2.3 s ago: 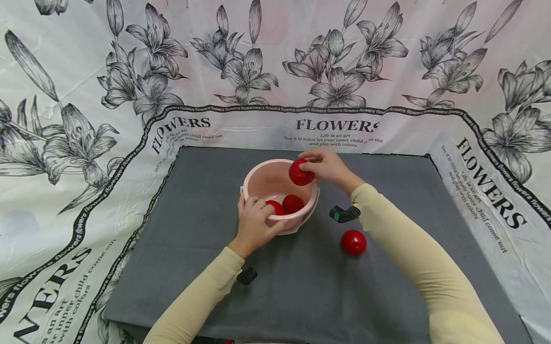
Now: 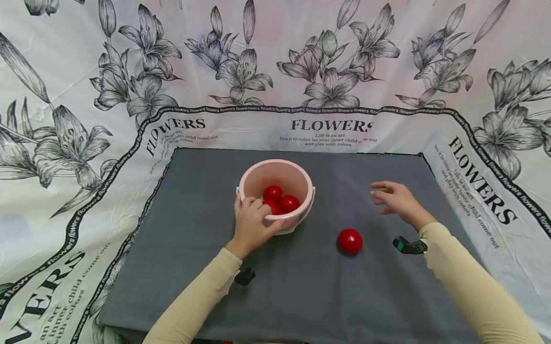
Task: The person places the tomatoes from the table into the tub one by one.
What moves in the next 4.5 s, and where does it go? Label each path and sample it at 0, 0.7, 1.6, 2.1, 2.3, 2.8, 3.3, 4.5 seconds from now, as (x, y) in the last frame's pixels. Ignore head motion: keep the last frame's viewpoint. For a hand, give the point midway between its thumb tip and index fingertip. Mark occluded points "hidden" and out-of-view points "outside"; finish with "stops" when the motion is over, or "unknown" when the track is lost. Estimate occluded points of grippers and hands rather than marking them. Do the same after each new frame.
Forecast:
red tomato: (350, 241) (350, 241) (348, 241) (350, 240) (354, 236) (364, 205) (336, 168) (272, 188)
right hand: (373, 188) (360, 225) (353, 231) (355, 228) (359, 224) (369, 192) (340, 156) (275, 179)

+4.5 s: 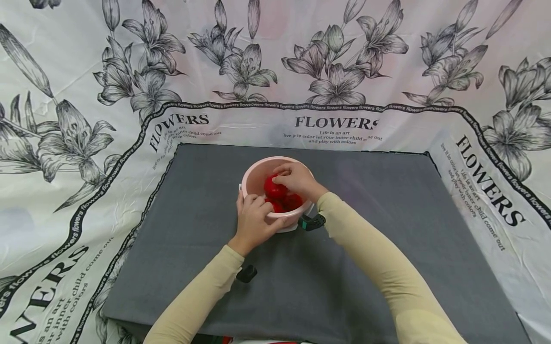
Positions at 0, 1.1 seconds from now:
red tomato: (275, 186) (264, 189)

